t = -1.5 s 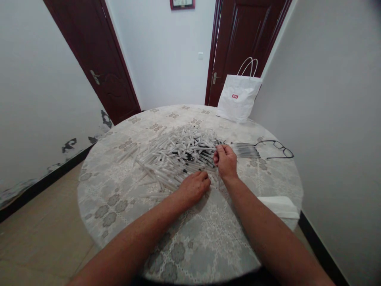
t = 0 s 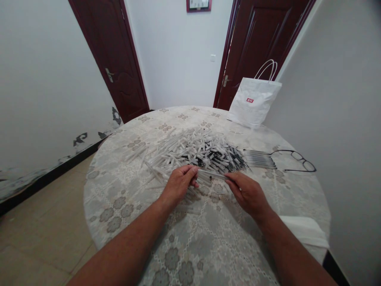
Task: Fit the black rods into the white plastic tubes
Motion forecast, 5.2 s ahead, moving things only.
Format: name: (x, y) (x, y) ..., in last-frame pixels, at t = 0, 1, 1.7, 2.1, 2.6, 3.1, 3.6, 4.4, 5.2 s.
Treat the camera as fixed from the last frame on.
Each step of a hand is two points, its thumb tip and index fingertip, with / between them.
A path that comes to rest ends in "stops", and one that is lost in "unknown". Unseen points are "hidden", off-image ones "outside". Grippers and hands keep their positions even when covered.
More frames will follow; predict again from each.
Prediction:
white plastic pen tube with black rod inside: (213, 175) (225, 182) (260, 168) (257, 166) (259, 167) (263, 170) stops
black ink rod: hidden hidden hidden hidden hidden hidden hidden (247, 166) (225, 175)
left hand: (198, 168)/(199, 176) (210, 184)/(212, 184) (212, 190)/(214, 191) (211, 190)/(213, 191) (208, 187)/(210, 187) (202, 188)/(203, 186) (188, 174)/(189, 170) (195, 195)/(197, 194) (201, 178)/(202, 175)
right hand: (228, 183)/(223, 177) (236, 183)/(234, 185) (266, 172)/(264, 171) (263, 168)/(262, 169) (263, 166)/(262, 166) (238, 172)/(240, 167) (239, 171)/(239, 172) (251, 173)/(251, 173) (229, 180)/(226, 176)

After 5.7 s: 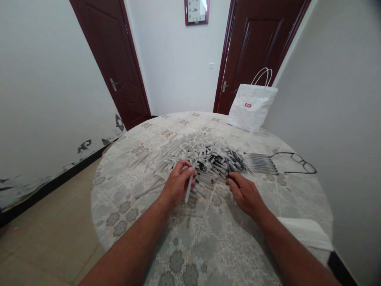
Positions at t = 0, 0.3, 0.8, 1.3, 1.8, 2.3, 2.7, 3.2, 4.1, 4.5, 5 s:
white plastic pen tube: (189, 186) (188, 171) (193, 170) (190, 167) (191, 169) (192, 170) (194, 171) (197, 176) (197, 173) (203, 173) (200, 173)
black ink rod: (228, 171) (230, 174) (218, 182) (215, 181) (215, 181) (216, 180) (216, 180) hidden hidden hidden hidden
left hand: (194, 168)/(191, 167) (197, 174)/(200, 168) (194, 168)/(198, 169) (195, 169)/(193, 169) (194, 167)/(193, 168) (197, 170)/(196, 170) (199, 172)/(198, 171) (202, 176)/(201, 175) (197, 171)/(196, 174) (200, 173)/(200, 173) (203, 175)/(202, 173)
right hand: (229, 182)/(226, 179) (232, 180)/(228, 176) (223, 187)/(221, 188) (224, 188)/(222, 189) (224, 188)/(222, 189) (225, 188)/(222, 189) (226, 186)/(224, 188) (213, 181)/(212, 180) (215, 183)/(211, 182) (219, 182)/(214, 179) (218, 180)/(216, 176)

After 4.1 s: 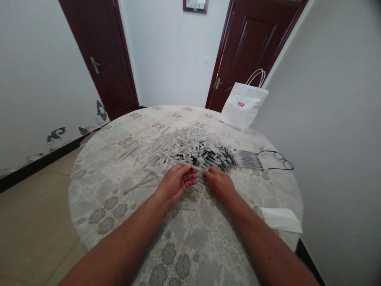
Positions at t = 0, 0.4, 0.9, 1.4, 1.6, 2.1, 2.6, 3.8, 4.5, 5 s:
white plastic pen tube: (192, 168) (198, 168) (195, 167) (194, 169) (193, 169) (194, 170) (196, 170) (195, 171) (198, 173) (205, 170)
left hand: (192, 165)/(191, 169) (195, 167)/(194, 168) (198, 169)/(196, 167) (199, 170)/(197, 168) (199, 170)/(199, 169) (201, 171)/(200, 170) (203, 173)/(202, 171) (202, 172)/(202, 171) (202, 174)/(202, 173) (199, 171)/(199, 171)
right hand: (207, 178)/(204, 177) (212, 177)/(208, 173) (213, 175)/(209, 171) (210, 177)/(210, 174) (211, 176)/(210, 174) (213, 173)/(210, 179) (215, 173)/(212, 184) (213, 177)/(211, 176) (214, 177)/(213, 184) (220, 172)/(218, 182)

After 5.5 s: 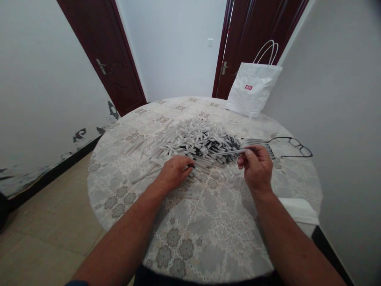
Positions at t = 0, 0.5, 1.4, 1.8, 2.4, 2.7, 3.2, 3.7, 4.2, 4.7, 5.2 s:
white plastic pen tube: (231, 153) (230, 155) (218, 158) (208, 158) (203, 161) (203, 163) (206, 164) (255, 161) (257, 157) (257, 156) (261, 158)
left hand: (191, 169)/(195, 165) (195, 174)/(194, 174) (201, 167)/(202, 164) (193, 155)/(193, 153) (189, 152)/(190, 149) (191, 153)/(191, 150) (196, 157)/(196, 155) (202, 166)/(202, 166) (204, 168)/(205, 170) (203, 169)/(205, 170) (198, 166)/(200, 166)
right hand: (247, 151)/(247, 150) (244, 152)/(243, 152) (239, 155)/(237, 154) (226, 162)/(226, 160) (217, 168)/(215, 169) (216, 167)/(216, 173) (215, 168)/(213, 168) (262, 166)/(260, 165) (266, 161)/(264, 161) (264, 158)/(263, 159) (251, 162)/(250, 161)

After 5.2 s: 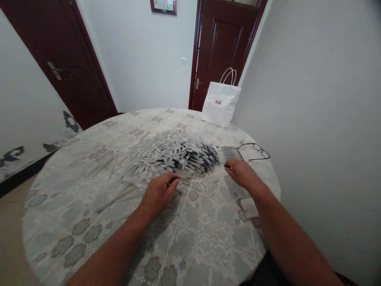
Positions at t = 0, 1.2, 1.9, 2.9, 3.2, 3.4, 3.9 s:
black ink rod: hidden hidden (218, 161) (220, 161) (215, 168) (212, 171) (212, 169)
left hand: (178, 181)/(180, 181) (175, 183)/(176, 181) (174, 183)/(175, 181) (165, 220)/(167, 218) (172, 209)/(172, 209) (178, 199)/(178, 199) (191, 180)/(194, 180)
right hand: (227, 169)/(226, 168) (224, 169)/(219, 163) (223, 169)/(220, 170) (221, 170)/(219, 162) (212, 176)/(211, 174) (210, 175)/(210, 176) (216, 170)/(214, 169)

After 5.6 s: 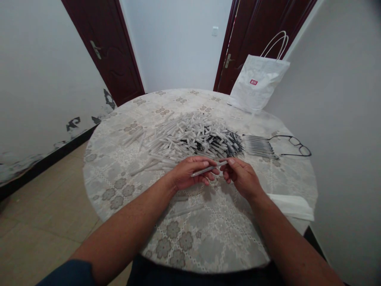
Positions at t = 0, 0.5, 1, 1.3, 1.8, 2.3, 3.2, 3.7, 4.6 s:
white plastic pen tube: (207, 169) (204, 156) (194, 148) (196, 147) (195, 149) (195, 149) (188, 143) (193, 149) (197, 150)
left hand: (209, 166)/(215, 165) (205, 153)/(210, 153) (197, 146)/(201, 148) (198, 146)/(202, 148) (199, 148)/(201, 150) (199, 148)/(202, 150) (191, 143)/(194, 144) (198, 147)/(200, 150) (197, 147)/(200, 150)
right hand: (229, 161)/(221, 162) (220, 169)/(213, 164) (195, 209)/(197, 207) (193, 191)/(197, 190) (209, 176)/(209, 178) (239, 170)/(236, 170) (220, 176)/(221, 177) (241, 163)/(236, 160) (228, 152)/(225, 148)

